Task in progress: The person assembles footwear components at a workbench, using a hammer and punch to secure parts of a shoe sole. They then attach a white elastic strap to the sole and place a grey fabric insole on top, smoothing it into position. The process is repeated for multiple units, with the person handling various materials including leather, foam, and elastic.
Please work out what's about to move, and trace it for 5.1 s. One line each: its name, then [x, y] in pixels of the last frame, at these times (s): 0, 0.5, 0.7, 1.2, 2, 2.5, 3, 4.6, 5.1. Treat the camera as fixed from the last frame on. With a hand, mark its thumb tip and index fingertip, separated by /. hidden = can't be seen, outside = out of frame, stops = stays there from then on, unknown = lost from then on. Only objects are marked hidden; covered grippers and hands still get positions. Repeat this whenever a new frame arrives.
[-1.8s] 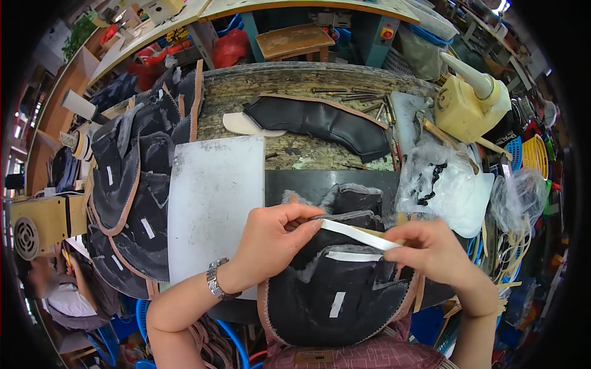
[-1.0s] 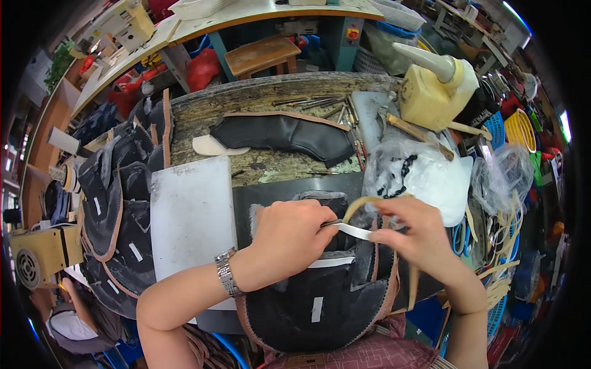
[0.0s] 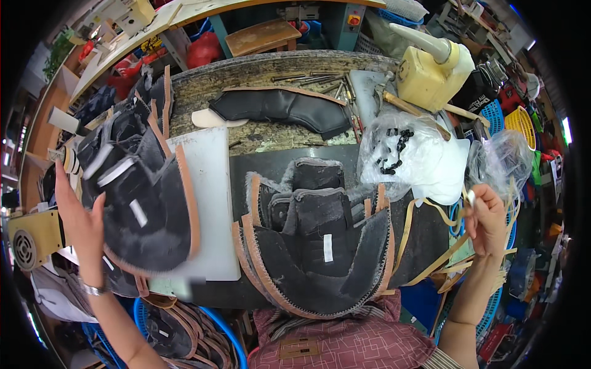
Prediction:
black shoe upper with tan trim: [141, 212] [146, 199] [146, 199] [146, 199] [146, 199] [146, 199] hidden hidden hidden
black shoe upper with tan trim: [102, 164] [122, 157] [122, 157] [122, 157] [122, 157] [122, 157] hidden hidden hidden
black shoe upper with tan trim: [326, 251] [311, 282] [309, 260] [309, 260] [313, 260] [316, 263] [140, 187] stops
black shoe upper with tan trim and grey lining: [280, 210] [280, 210] [280, 210] [280, 210] [280, 210] [280, 210] [280, 210] [298, 271] [300, 276]
white tape strip with tan backing: [471, 198] [355, 266] [303, 222] [330, 223] [371, 217] [467, 175] [356, 223] [340, 240] [345, 234]
left hand: [106, 191]/[65, 159] [287, 242]/[291, 219] [287, 224]/[291, 203] [291, 213]/[289, 207] [331, 216]/[333, 202] [309, 252]/[310, 212] [166, 216]/[146, 189] [301, 237]/[303, 222] [316, 238]/[316, 227]
right hand: [473, 198]/[467, 196] [360, 263]/[351, 256] [316, 226]/[310, 219] [343, 229]/[341, 220] [375, 229]/[379, 211] [469, 188]/[469, 194] [363, 224]/[357, 220] [356, 251]/[358, 242] [351, 243]/[356, 230]

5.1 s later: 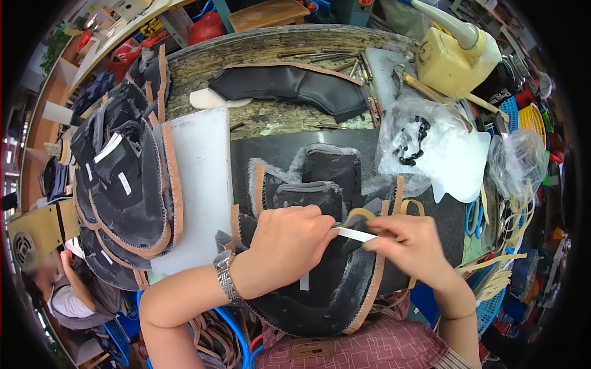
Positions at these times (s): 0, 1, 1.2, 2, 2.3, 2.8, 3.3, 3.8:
black shoe upper with tan trim: [309, 196] [295, 217] [297, 216] [338, 211] [337, 213] [318, 214] stops
black shoe upper with tan trim and grey lining: [331, 167] [331, 167] [331, 167] [331, 167] [331, 167] [344, 171] [341, 176] [329, 180]
white tape strip with tan backing: [360, 233] [300, 207] [303, 203] [379, 198] [348, 197] [535, 251] [552, 218] [338, 188]
left hand: [327, 237]/[328, 223] [291, 214]/[295, 195] [294, 207]/[295, 193] [337, 204]/[332, 189] [333, 202]/[332, 191] [326, 173]/[325, 149] [329, 178]/[327, 164] [328, 190]/[328, 171]
right hand: [367, 244]/[373, 228] [308, 208]/[304, 205] [310, 208]/[308, 205] [396, 206]/[398, 195] [350, 213]/[360, 200] [554, 180]/[551, 165] [556, 200]/[564, 183] [349, 191]/[342, 184]

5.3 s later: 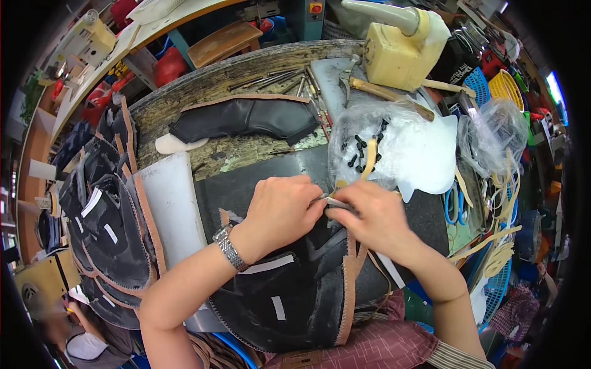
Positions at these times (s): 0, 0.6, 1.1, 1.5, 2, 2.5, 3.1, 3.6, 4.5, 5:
black shoe upper with tan trim and grey lining: [279, 307] [279, 307] [279, 307] [279, 307] [279, 307] [279, 307] [281, 305] [282, 319] [123, 270] [123, 270]
black shoe upper with tan trim: [277, 251] [277, 251] [277, 251] [277, 251] [277, 251] [277, 251] [272, 233] [289, 252] [97, 212] [97, 212]
black shoe upper with tan trim and grey lining: [319, 221] [298, 210] [298, 210] [298, 210] [298, 210] [298, 210] [298, 210] [298, 210] [285, 258] [293, 251]
white tape strip with tan backing: [336, 203] [536, 272] [446, 270] [447, 270] [446, 272] [381, 298] stops
left hand: [320, 202]/[313, 197] [248, 211]/[250, 182] [236, 227]/[241, 208] [237, 231]/[243, 212] [237, 237]/[243, 219] [248, 233]/[244, 203] [259, 246]/[251, 210] [284, 258]/[272, 199] [257, 234]/[247, 227] [382, 186]/[375, 155]

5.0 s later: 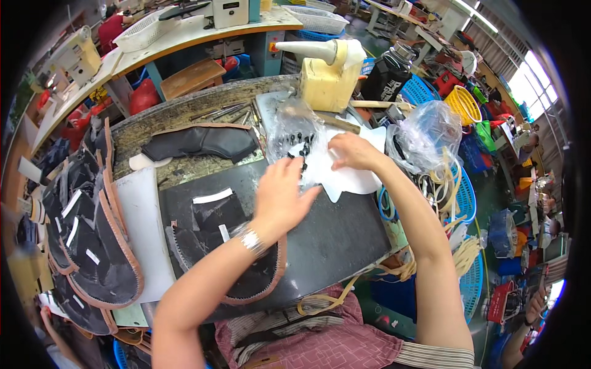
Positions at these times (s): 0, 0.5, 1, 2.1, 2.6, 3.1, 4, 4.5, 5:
black shoe upper with tan trim and grey lining: [223, 235] [223, 235] [223, 235] [223, 235] [223, 235] [223, 235] [220, 287] [226, 275] [251, 277]
clear plastic bag of black pieces: [295, 138] [300, 125] [294, 139] stops
white half-moon toe piece: [356, 171] [338, 178] [364, 222] [257, 209] [248, 276] [247, 277] [245, 319] [252, 328] [259, 324]
left hand: [304, 189]/[295, 163] [293, 119]/[290, 118] [342, 208]/[337, 197] [192, 300]/[189, 279] [221, 284]/[200, 252] [229, 299]/[229, 283] [221, 306]/[221, 293] [228, 294]/[221, 273] [218, 266]/[205, 244]
right hand: [337, 169]/[335, 154] [346, 180]/[352, 169] [367, 212]/[367, 207] [283, 213]/[277, 208] [274, 254]/[273, 249] [272, 238]/[277, 221] [262, 288]/[266, 275] [265, 275]/[258, 268] [248, 261]/[237, 250]

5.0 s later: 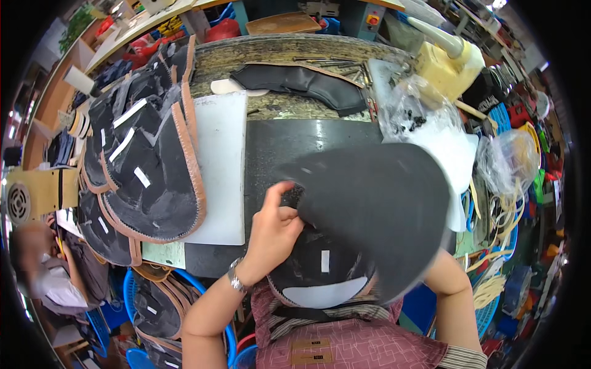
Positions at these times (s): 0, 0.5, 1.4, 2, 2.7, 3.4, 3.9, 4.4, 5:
black shoe upper with tan trim and grey lining: [143, 178] [143, 178] [143, 178] [143, 178] [143, 178] [253, 247] [346, 222] stops
black shoe upper with tan trim and grey lining: [337, 242] [320, 270] [324, 270] [327, 266] [323, 224] [294, 97] stops
white half-moon toe piece: [457, 210] [457, 210] [457, 210] [457, 210] [457, 210] [449, 209] [447, 223] [364, 234] [347, 265]
left hand: [302, 220]/[294, 192] [297, 222]/[306, 209] [300, 225]/[320, 214] [336, 254]/[324, 212] [164, 168]/[136, 147] [157, 237]/[140, 188] [442, 205]/[438, 213] [328, 236]/[321, 221] [313, 267]/[306, 235]
right hand: [335, 223]/[327, 209] [347, 223]/[338, 209] [362, 257]/[356, 229] [377, 266]/[352, 259] [350, 247]/[336, 244] [449, 200]/[460, 195] [457, 218]/[462, 216] [410, 237]/[401, 213] [376, 256]/[380, 248]

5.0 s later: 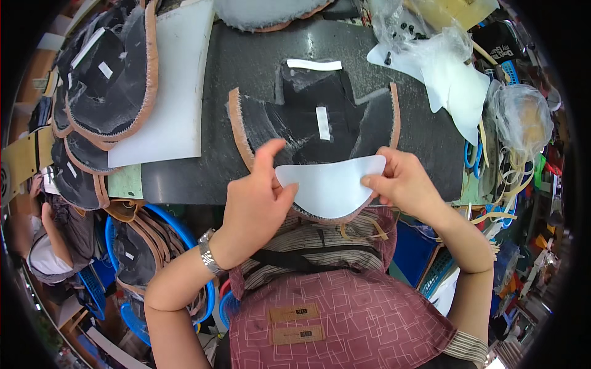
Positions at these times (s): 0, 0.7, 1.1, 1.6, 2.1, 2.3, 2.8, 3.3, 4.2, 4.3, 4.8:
black shoe upper with tan trim and grey lining: [322, 126] [312, 162] [320, 163] [312, 144] [305, 199] [305, 173] [310, 179] [315, 178] [318, 204] [320, 193] [315, 187]
white half-moon toe piece: [331, 187] [318, 212] [332, 206] [313, 215] [322, 228] [324, 232] hidden hidden hidden hidden hidden
left hand: [288, 188]/[279, 145] [289, 96]/[287, 74] [298, 174]/[329, 147] [285, 167]/[297, 140] [291, 126]/[291, 102] [293, 125]/[298, 103] [288, 134]/[300, 114] [286, 138]/[303, 118] [303, 162]/[311, 130] [311, 170]/[311, 128] [269, 155]/[272, 108]
right hand: [369, 182]/[374, 172] [345, 100]/[341, 106] [362, 131]/[351, 119] [355, 157]/[343, 139] [340, 127]/[326, 108] [340, 125]/[328, 109] [344, 139]/[331, 120] [352, 150]/[337, 129] [376, 228]/[357, 220] [373, 228]/[353, 217] [348, 228]/[335, 224]

